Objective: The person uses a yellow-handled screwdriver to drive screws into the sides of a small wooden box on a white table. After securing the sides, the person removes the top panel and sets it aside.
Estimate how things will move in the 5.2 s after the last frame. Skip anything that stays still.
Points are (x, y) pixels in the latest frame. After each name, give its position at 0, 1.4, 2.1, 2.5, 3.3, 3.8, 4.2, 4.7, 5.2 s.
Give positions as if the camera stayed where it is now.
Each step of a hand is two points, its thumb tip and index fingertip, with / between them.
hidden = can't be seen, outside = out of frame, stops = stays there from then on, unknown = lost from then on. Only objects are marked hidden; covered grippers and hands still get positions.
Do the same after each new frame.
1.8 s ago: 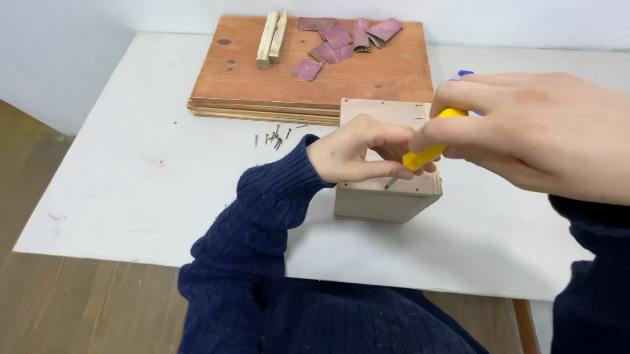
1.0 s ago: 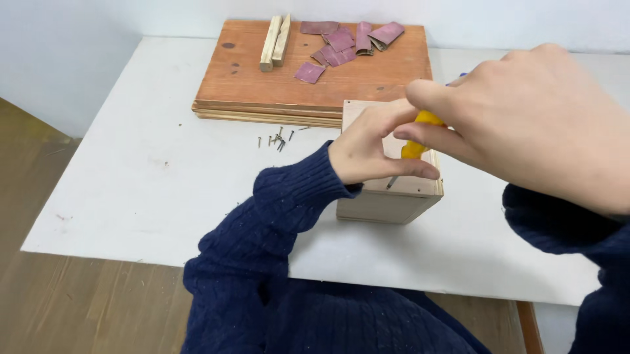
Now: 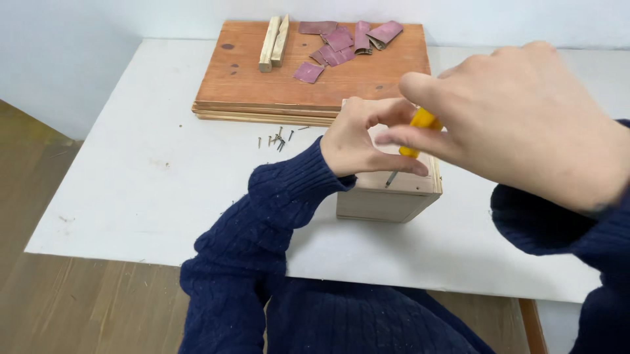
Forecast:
yellow-handled screwdriver: (409, 148) (411, 151) (408, 145) (408, 145) (410, 147) (411, 139) (532, 96) (527, 251) (555, 231)
small wooden box: (388, 172) (388, 172) (388, 172) (388, 172) (388, 172) (388, 172) (388, 172) (388, 172) (400, 159)
small metal screw: (386, 187) (386, 187) (386, 187) (386, 187) (388, 185) (389, 183) (356, 172) (324, 161) (295, 151)
left hand: (423, 171)/(426, 134) (406, 150)/(416, 142) (400, 145)/(403, 140) (418, 156)/(420, 121) (410, 180)/(413, 133) (386, 185)/(389, 167) (329, 142)/(323, 124) (283, 141)/(275, 122) (360, 181)/(364, 162)
right hand: (400, 143)/(440, 121) (407, 133)/(406, 128) (417, 133)/(394, 132) (394, 126)/(426, 110) (403, 127)/(418, 122) (408, 130)/(412, 112) (536, 93)/(548, 58) (560, 274)/(567, 234) (602, 249)/(612, 232)

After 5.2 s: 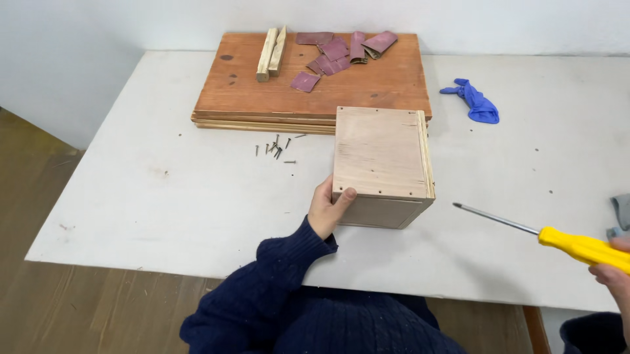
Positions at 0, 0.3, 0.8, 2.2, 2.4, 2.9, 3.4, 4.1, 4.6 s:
yellow-handled screwdriver: (551, 237) (533, 240) (455, 263) (461, 266) (462, 266) (464, 261) (463, 260) (472, 253) (472, 256)
left hand: (353, 189)/(358, 169) (329, 180)/(343, 165) (304, 134)/(327, 134) (376, 147)/(355, 109) (377, 144)/(356, 114) (387, 133)/(356, 132) (388, 129)/(356, 129) stops
right hand: (599, 255)/(607, 237) (573, 281)/(581, 276) (457, 299)/(458, 269) (460, 278)/(474, 268) (462, 275)/(476, 266) (461, 269)/(475, 260) (470, 255)/(452, 278) (473, 260)/(477, 246) (488, 266)/(473, 257)

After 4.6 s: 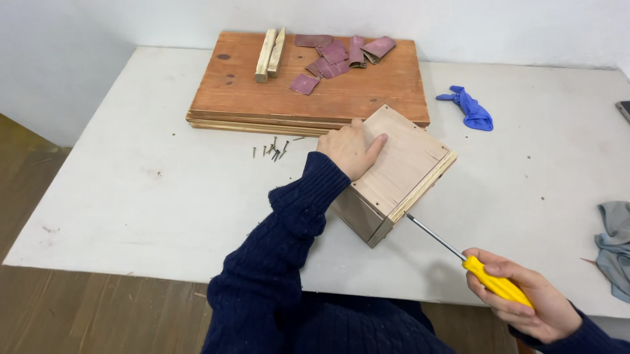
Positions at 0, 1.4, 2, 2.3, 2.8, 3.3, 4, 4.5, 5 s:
yellow-handled screwdriver: (471, 265) (459, 277) (449, 277) (458, 274) (474, 291) (473, 301) (445, 281) (450, 281) (451, 281)
right hand: (487, 274)/(472, 265) (466, 280)/(450, 277) (451, 284)/(446, 259) (456, 283)/(454, 258) (482, 308)/(464, 284) (487, 311)/(463, 292) (457, 288)/(431, 273) stops

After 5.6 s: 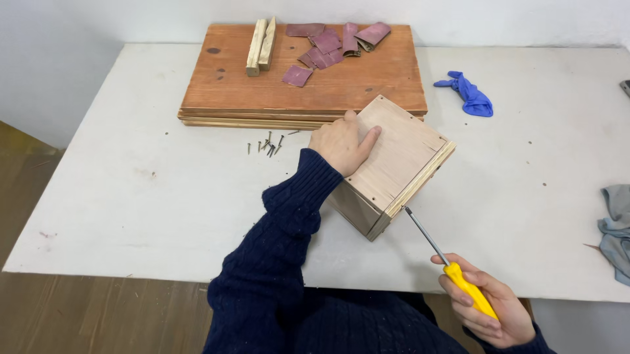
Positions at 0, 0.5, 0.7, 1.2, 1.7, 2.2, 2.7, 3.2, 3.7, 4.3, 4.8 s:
yellow-handled screwdriver: (453, 270) (453, 271) (459, 268) (477, 263) (484, 248) (482, 252) (480, 253) (485, 247) (479, 255) stops
left hand: (378, 128)/(350, 126) (378, 128)/(349, 127) (380, 128)/(351, 127) (382, 131)/(350, 128) (374, 130)/(341, 130) stops
right hand: (464, 276)/(436, 263) (464, 277)/(437, 263) (471, 272)/(446, 259) (488, 265)/(464, 255) (488, 253)/(462, 245) (494, 267)/(477, 230) (496, 260)/(482, 230) (517, 271)/(474, 243) (496, 262)/(479, 248) (503, 269)/(480, 256) (500, 269)/(494, 245)

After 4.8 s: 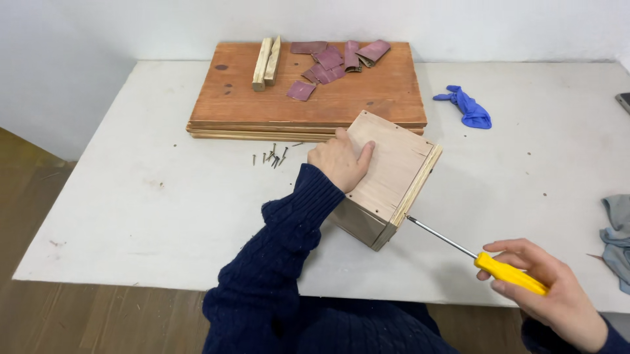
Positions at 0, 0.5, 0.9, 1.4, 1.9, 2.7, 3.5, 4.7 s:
left hand: (372, 142)/(342, 146) (373, 144)/(341, 148) (373, 144)/(342, 147) (373, 144)/(342, 148) (374, 144)/(343, 147) (373, 144)/(341, 148) (371, 145)/(341, 148) (385, 175)/(372, 136)
right hand: (500, 277)/(493, 253) (490, 282)/(481, 258) (500, 270)/(472, 259) (487, 277)/(481, 247) (485, 275)/(473, 257) (491, 276)/(482, 259) (498, 277)/(492, 259) (498, 282)/(485, 265)

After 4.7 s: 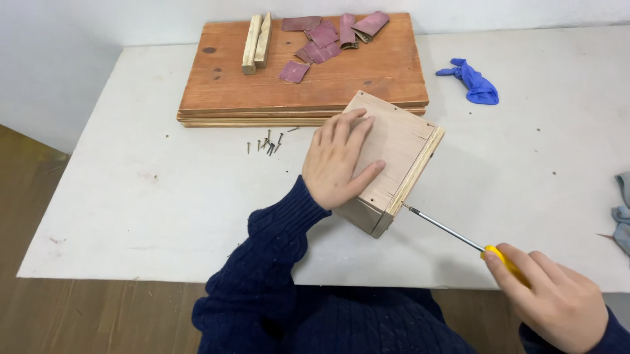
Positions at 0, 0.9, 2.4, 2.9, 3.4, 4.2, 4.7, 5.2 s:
yellow-handled screwdriver: (490, 255) (492, 253) (492, 256) (491, 261) (489, 260) (487, 261) (498, 265) (508, 240)
small metal screw: (407, 206) (407, 206) (407, 206) (407, 206) (407, 206) (407, 206) (413, 208) (428, 259)
left hand: (382, 162)/(368, 119) (401, 216)/(396, 148) (401, 214)/(400, 151) (400, 214)/(399, 152) unknown
right hand: (503, 270)/(489, 252) (519, 270)/(514, 238) (510, 277)/(514, 235) (500, 280)/(515, 235) (494, 282)/(504, 233) (489, 278)/(490, 247) (513, 275)/(498, 254) (528, 249)/(513, 227)

